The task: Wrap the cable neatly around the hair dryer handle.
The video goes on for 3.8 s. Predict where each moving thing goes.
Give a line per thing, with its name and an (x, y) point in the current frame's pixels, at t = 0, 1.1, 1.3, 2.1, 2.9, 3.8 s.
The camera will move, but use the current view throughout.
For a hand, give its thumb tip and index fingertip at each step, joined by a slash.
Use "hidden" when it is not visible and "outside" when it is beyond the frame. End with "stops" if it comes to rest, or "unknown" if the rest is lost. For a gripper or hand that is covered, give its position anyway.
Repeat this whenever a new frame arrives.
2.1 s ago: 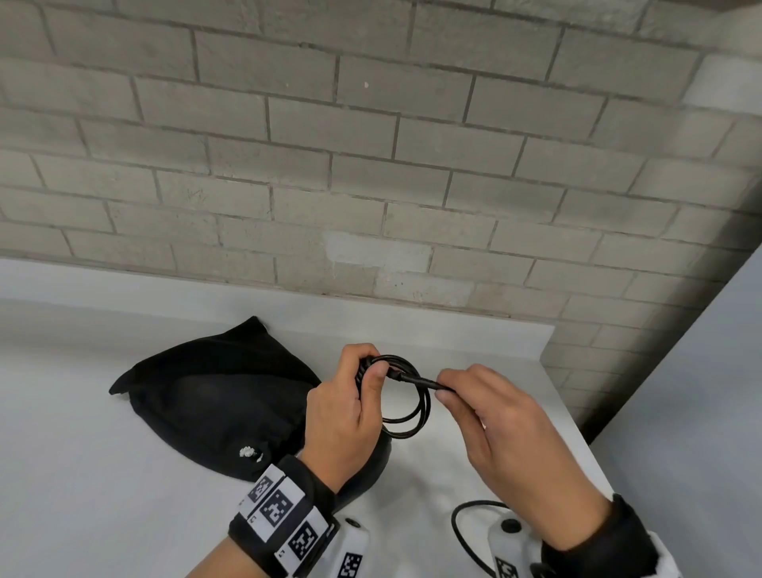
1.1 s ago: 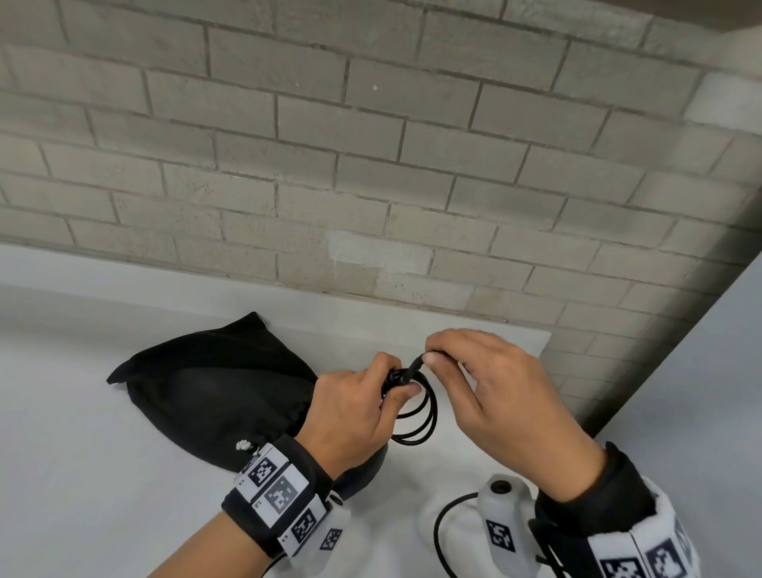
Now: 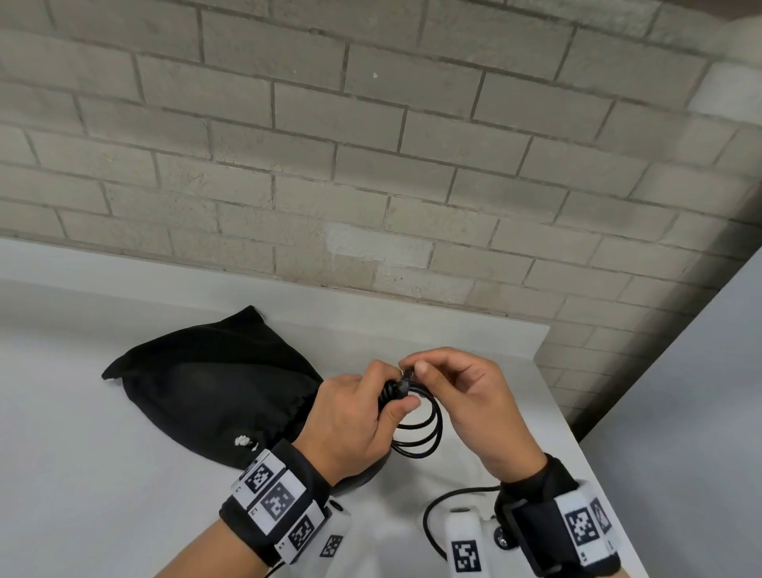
black hair dryer: (363, 473) (373, 460) (377, 462) (376, 464) (376, 471) (369, 466)
left hand: (412, 390)/(397, 379) (403, 375)/(401, 359) (403, 378)/(401, 339) (403, 376)/(398, 357) (435, 420)/(407, 372) (415, 385)/(396, 359)
right hand: (419, 365)/(407, 364) (399, 419)/(408, 374) (398, 419)/(411, 370) (408, 402)/(407, 438) (438, 372)/(435, 398) (474, 436)/(471, 435)

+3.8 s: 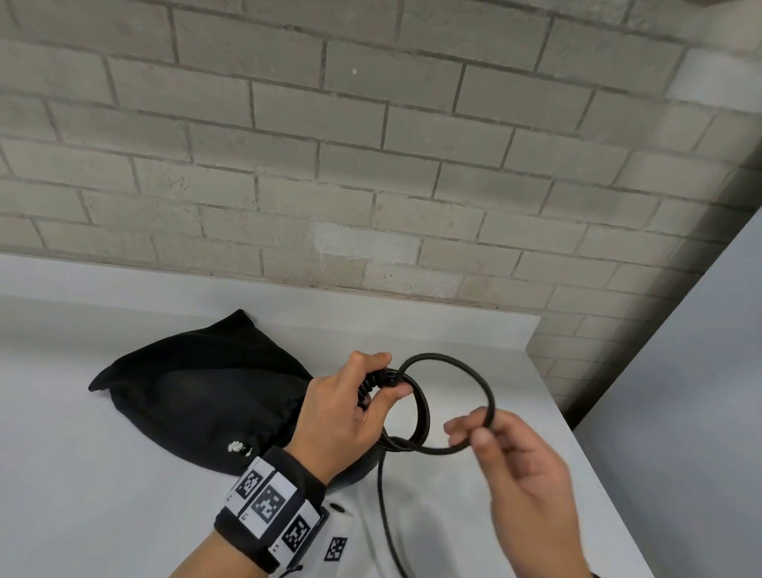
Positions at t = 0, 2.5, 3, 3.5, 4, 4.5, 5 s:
black hair dryer: (362, 466) (367, 456) (361, 443) (364, 450) (350, 450) (360, 454) (352, 462)
black power cord: (419, 408) (419, 409) (406, 400) (412, 412) (416, 413) (420, 405) (405, 413)
left hand: (405, 383)/(386, 357) (412, 378)/(391, 350) (397, 365)/(375, 337) (409, 377)/(386, 347) (417, 388)/(396, 361) (406, 380)/(386, 357) (405, 390)/(386, 371)
right hand: (465, 431)/(462, 430) (403, 441)/(410, 474) unknown

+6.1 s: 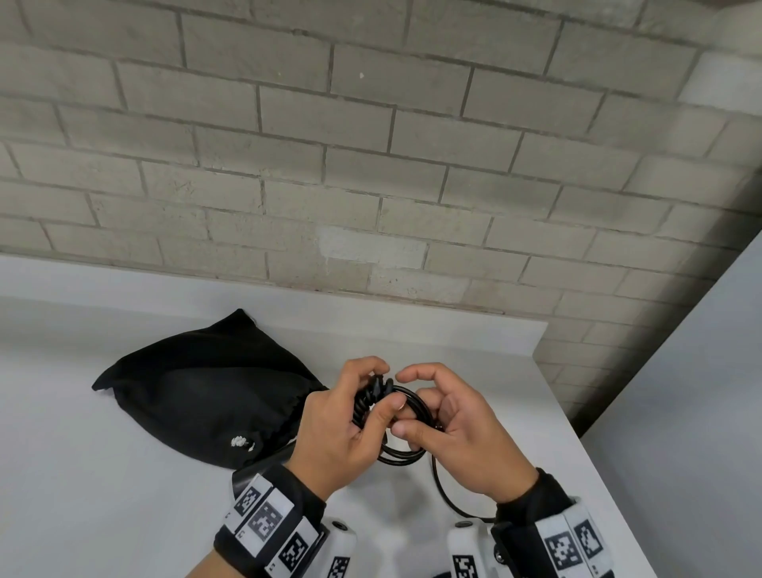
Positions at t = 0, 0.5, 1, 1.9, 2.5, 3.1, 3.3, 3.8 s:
black hair dryer: (276, 462) (277, 462) (275, 464) (279, 463) (363, 438) (359, 453) stops
black power cord: (398, 418) (397, 413) (400, 413) (416, 433) (403, 405) (404, 420) (407, 417) (401, 414)
left hand: (395, 393)/(383, 365) (398, 387)/(390, 378) (401, 389)/(390, 376) (413, 399)/(404, 383) (401, 373)/(393, 359) (386, 373)/(386, 363) (380, 364)/(380, 354) (372, 362)/(377, 356)
right hand: (394, 425)/(397, 381) (395, 431)/(408, 419) (396, 421)/(389, 427) (445, 411)/(441, 436) (420, 441)/(418, 438) (488, 391)/(466, 397) (482, 467)/(483, 456) (519, 501)/(526, 488)

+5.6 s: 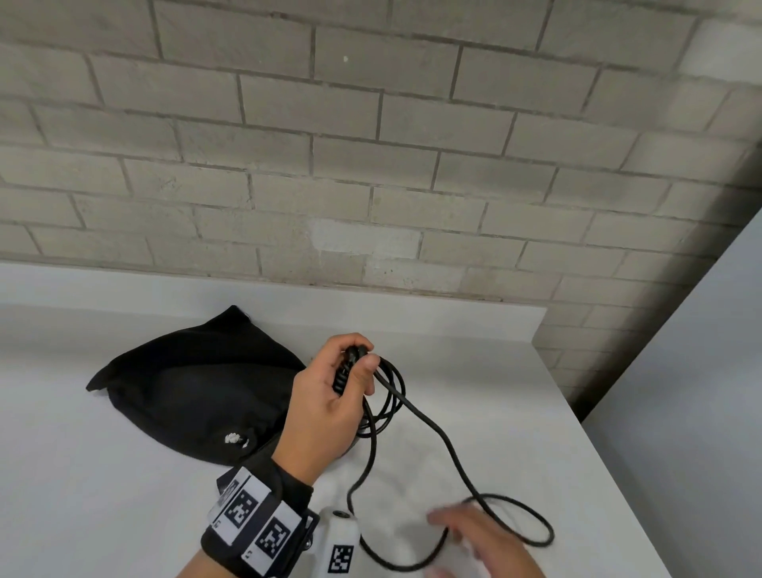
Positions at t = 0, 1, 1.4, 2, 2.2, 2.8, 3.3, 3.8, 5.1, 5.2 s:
black hair dryer: (349, 442) (339, 445) (339, 485) (353, 485) (352, 489) (346, 486) (347, 493) (352, 493) (362, 489) (363, 487)
black power cord: (391, 408) (376, 384) (384, 398) (389, 389) (385, 397) (373, 401) (377, 414) (376, 411) (382, 401) (384, 399)
left hand: (372, 356)/(373, 350) (336, 333)/(347, 335) (350, 348)/(360, 353) (359, 362)/(364, 351) (353, 358)/(360, 356) (355, 375)/(357, 359) (381, 401)/(379, 374) (374, 393)/(375, 375) (376, 404)/(368, 351) (378, 402)/(381, 368)

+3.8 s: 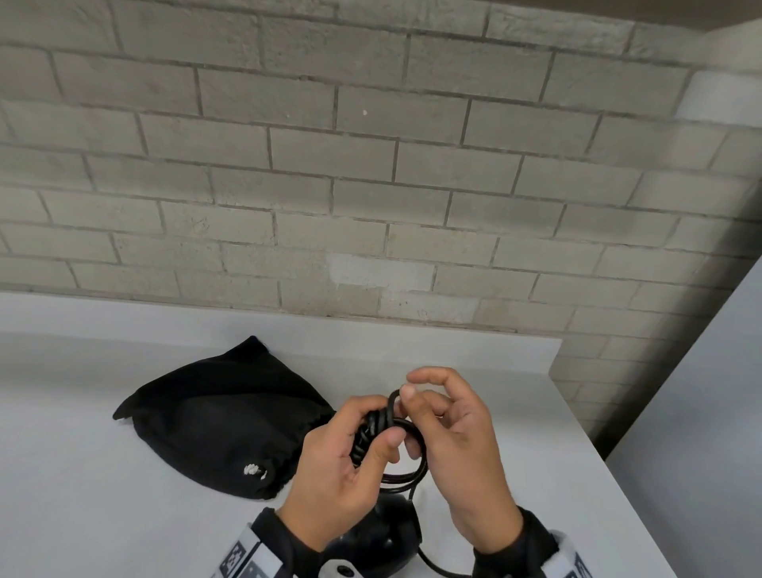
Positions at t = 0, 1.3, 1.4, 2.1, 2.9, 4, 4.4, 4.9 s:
black hair dryer: (377, 528) (387, 524) (388, 522) (397, 528) (395, 531) (388, 537) (394, 542) (389, 535)
black power cord: (399, 445) (404, 435) (407, 432) (406, 444) (404, 442) (405, 444) (424, 461) (410, 442)
left hand: (398, 427)/(396, 408) (400, 437)/(390, 385) (402, 435)/(403, 402) (401, 428)/(399, 389) (389, 426)/(396, 409) (401, 422)/(390, 407) (404, 427)/(394, 411) (400, 410)/(392, 393)
right hand: (404, 391)/(399, 390) (406, 432)/(395, 421) (411, 426)/(400, 416) (391, 455)/(397, 420) (396, 471)/(404, 458) (427, 470)/(424, 472) (463, 430)/(447, 451) (408, 502)/(409, 483)

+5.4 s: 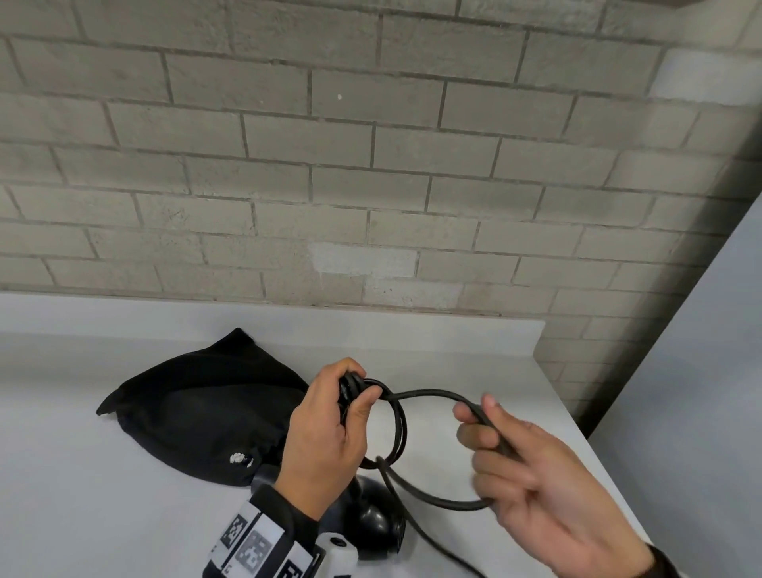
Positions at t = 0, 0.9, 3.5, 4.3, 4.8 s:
black hair dryer: (362, 510) (359, 506) (357, 506) (370, 500) (352, 497)
black power cord: (401, 430) (397, 418) (387, 415) (402, 409) (392, 409)
left hand: (373, 387)/(364, 372) (365, 381)/(359, 369) (371, 380)/(362, 364) (377, 371)/(369, 359) (370, 377)/(365, 361)
right hand: (500, 419)/(457, 418) (433, 453)/(431, 451) (391, 454)/(384, 474) unknown

